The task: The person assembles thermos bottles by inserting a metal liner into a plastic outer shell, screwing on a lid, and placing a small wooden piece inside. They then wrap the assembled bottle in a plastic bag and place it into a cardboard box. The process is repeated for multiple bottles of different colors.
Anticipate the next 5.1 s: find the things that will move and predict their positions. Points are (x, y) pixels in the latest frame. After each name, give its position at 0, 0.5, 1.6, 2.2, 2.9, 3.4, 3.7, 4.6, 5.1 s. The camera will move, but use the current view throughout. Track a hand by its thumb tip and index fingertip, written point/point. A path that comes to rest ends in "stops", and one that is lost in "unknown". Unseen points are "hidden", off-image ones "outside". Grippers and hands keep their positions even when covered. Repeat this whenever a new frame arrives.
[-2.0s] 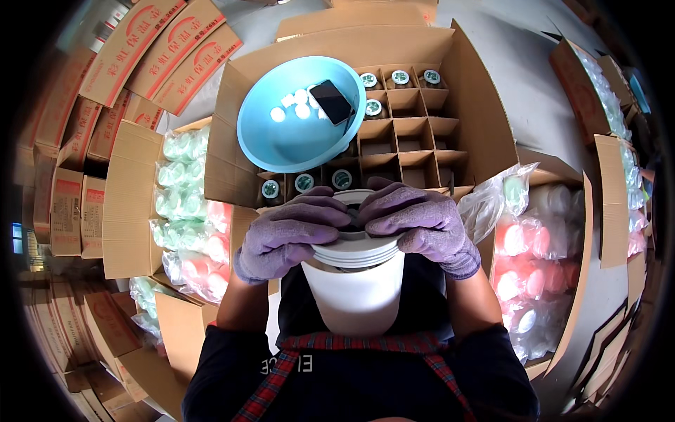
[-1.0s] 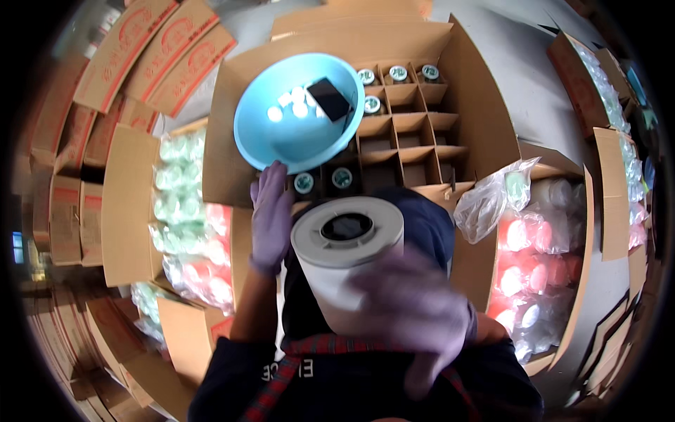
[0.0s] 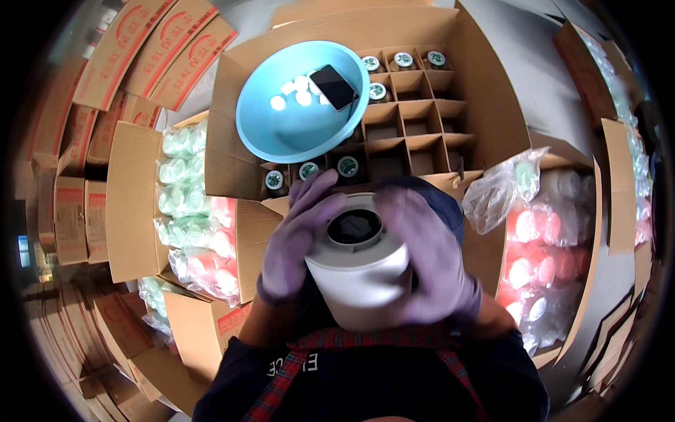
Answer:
white thermos bottle: (359, 266) (368, 269) (377, 295) (378, 322) (385, 309) (337, 252) (345, 258) (363, 281) (382, 274)
clear plastic bag: (490, 197) (490, 197) (490, 197) (490, 197) (490, 197) (490, 197) (490, 197) (489, 184) (339, 136)
flat stick tool: (461, 167) hidden hidden (427, 366) (471, 344) (458, 212) (449, 175) stops
left hand: (310, 218)/(329, 184) (312, 233)/(335, 170) (343, 302)/(348, 266) (401, 302)/(412, 285) (373, 314)/(351, 293) (296, 301)/(312, 287) (330, 313)/(306, 304) (319, 249)/(272, 181) (345, 158)/(334, 129)
right hand: (389, 330)/(386, 224) (390, 230)/(374, 203) (456, 163)/(458, 163) (450, 384)/(439, 382) (490, 352)/(495, 329) (455, 171)/(465, 158) (468, 194)/(483, 176) (491, 141)/(481, 125) (478, 139)/(474, 123)

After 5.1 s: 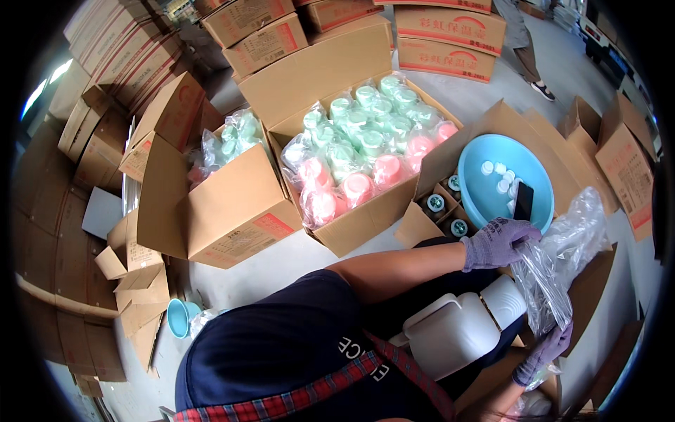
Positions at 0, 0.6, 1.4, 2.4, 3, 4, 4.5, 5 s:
white thermos bottle: (459, 332) (446, 327) (460, 326) (460, 326) (460, 326) (455, 336) (348, 217) (297, 130)
clear plastic bag: (559, 253) (581, 388) (527, 370) (526, 203) (566, 264) (482, 336) (343, 213) (297, 125)
left hand: (527, 257)/(538, 239) (444, 301)/(474, 276) (371, 216)/(372, 207) (456, 234)/(502, 143) (539, 246)/(549, 225) (420, 312)/(427, 299) (316, 236)/(327, 229) (296, 145)/(282, 140)
right hand: (560, 323)/(563, 314) (563, 412)/(575, 414) (502, 358)/(514, 349) (566, 209)/(562, 204) (563, 268)/(588, 256) (412, 402)/(415, 395) (442, 382)/(450, 369) (437, 342)/(446, 326)

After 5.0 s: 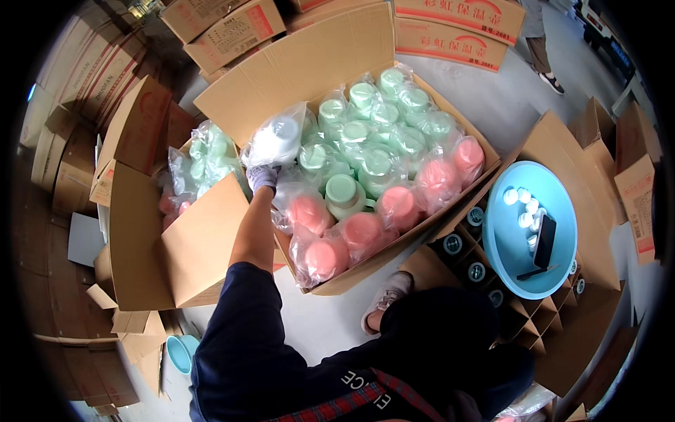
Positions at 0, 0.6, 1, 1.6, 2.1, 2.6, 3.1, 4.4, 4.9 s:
white thermos bottle: (276, 142) (283, 146) (269, 155) stops
green thermos shell: (345, 198) (345, 198) (345, 198) (331, 182) outside outside outside (474, 413) outside
green cup lid: (341, 190) (341, 190) (341, 190) (341, 190) (520, 386) hidden outside (543, 343) (543, 343)
clear plastic bag: (276, 140) (285, 143) (270, 153) stops
left hand: (277, 163)/(260, 156) (282, 167)/(273, 167) (288, 164)/(277, 154) (357, 192)/(356, 184) outside outside outside outside outside
right hand: (448, 406)/(457, 390) (456, 379)/(458, 377) (453, 384)/(457, 378) (443, 397)/(448, 390) outside/(562, 415) unknown

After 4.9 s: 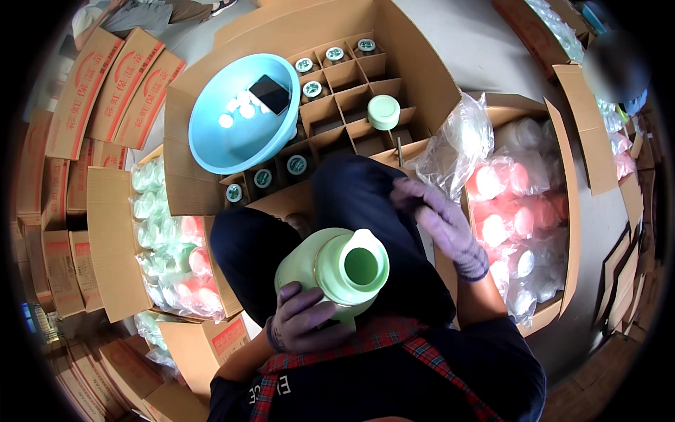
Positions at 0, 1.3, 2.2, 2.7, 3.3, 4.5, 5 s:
green thermos shell: (331, 274) (304, 221) (343, 305) (343, 303) (342, 307) (352, 304) (332, 308)
thin metal hook tool: (274, 119) (274, 119) (446, 281) (423, 281) (399, 273) (408, 286) (411, 299)
left hand: (342, 327)/(348, 328) (289, 225)/(274, 149) (355, 326)/(420, 269) (367, 310)/(400, 268) (381, 311)/(394, 262) (402, 323)/(390, 273) (399, 330)/(399, 287)
right hand: (406, 224)/(399, 189) (289, 99)/(291, 99) (449, 288)/(443, 272) (444, 290)/(424, 263) (430, 287)/(403, 274) (435, 303)/(414, 285) (434, 323)/(419, 302)

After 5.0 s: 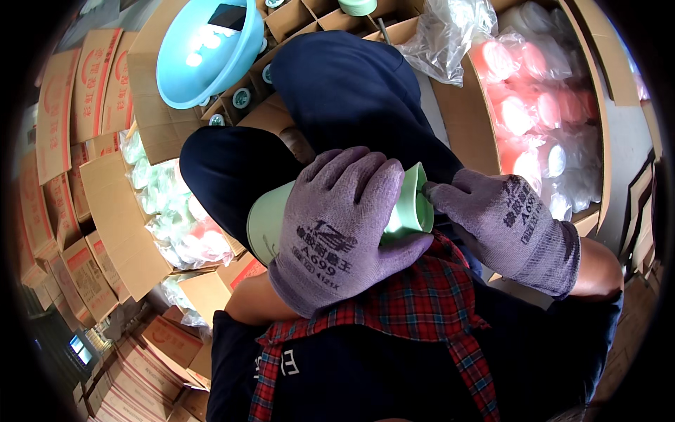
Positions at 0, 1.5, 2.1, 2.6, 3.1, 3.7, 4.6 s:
green thermos shell: (327, 216) (283, 222) (302, 192) (312, 182) (308, 180) (305, 182) (312, 181)
thin metal hook tool: (425, 191) (390, 210) (405, 173) (416, 144) (406, 144) (415, 150) hidden
left hand: (412, 234)/(399, 167) (356, 270)/(285, 247) (358, 224)/(298, 174) (385, 201)/(342, 137) (401, 198)/(359, 136) (397, 196)/(380, 140) (409, 200)/(388, 159)
right hand: (459, 222)/(434, 192) (414, 236)/(348, 198) (342, 234)/(310, 204) (439, 170)/(413, 132) (442, 165)/(415, 134) (446, 183)/(430, 148) (440, 203)/(436, 188)

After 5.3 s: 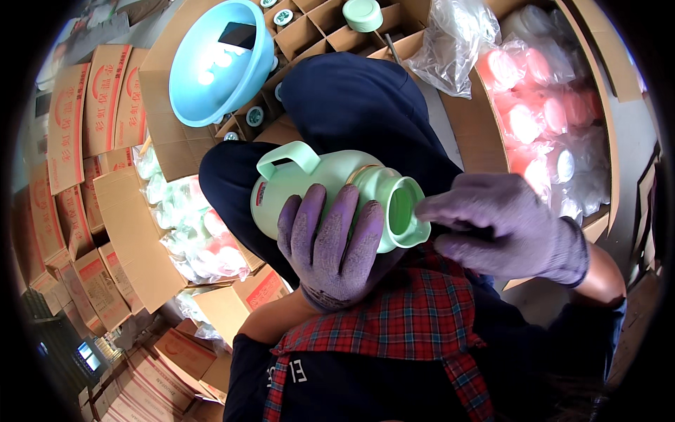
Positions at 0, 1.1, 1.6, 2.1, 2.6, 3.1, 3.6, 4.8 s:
green thermos shell: (335, 198) (350, 202) (335, 203) (326, 205) (327, 204) (327, 203) (306, 215) (268, 167)
thin metal hook tool: (443, 220) hidden (433, 190) (399, 195) (411, 196) (424, 185) (380, 101) (157, 119)
left hand: (406, 229)/(375, 204) (376, 250)/(355, 182) (383, 244)/(361, 194) (380, 246)/(376, 194) (379, 242)/(378, 197) (374, 247)/(374, 201) (390, 245)/(363, 194) (201, 223)/(200, 193)
right hand: (443, 244)/(424, 214) (401, 184)/(375, 163) (468, 192)/(440, 162) (458, 198)/(437, 169) (474, 195)/(469, 185) (413, 198)/(429, 158) (445, 131)/(440, 107) (328, 72)/(316, 68)

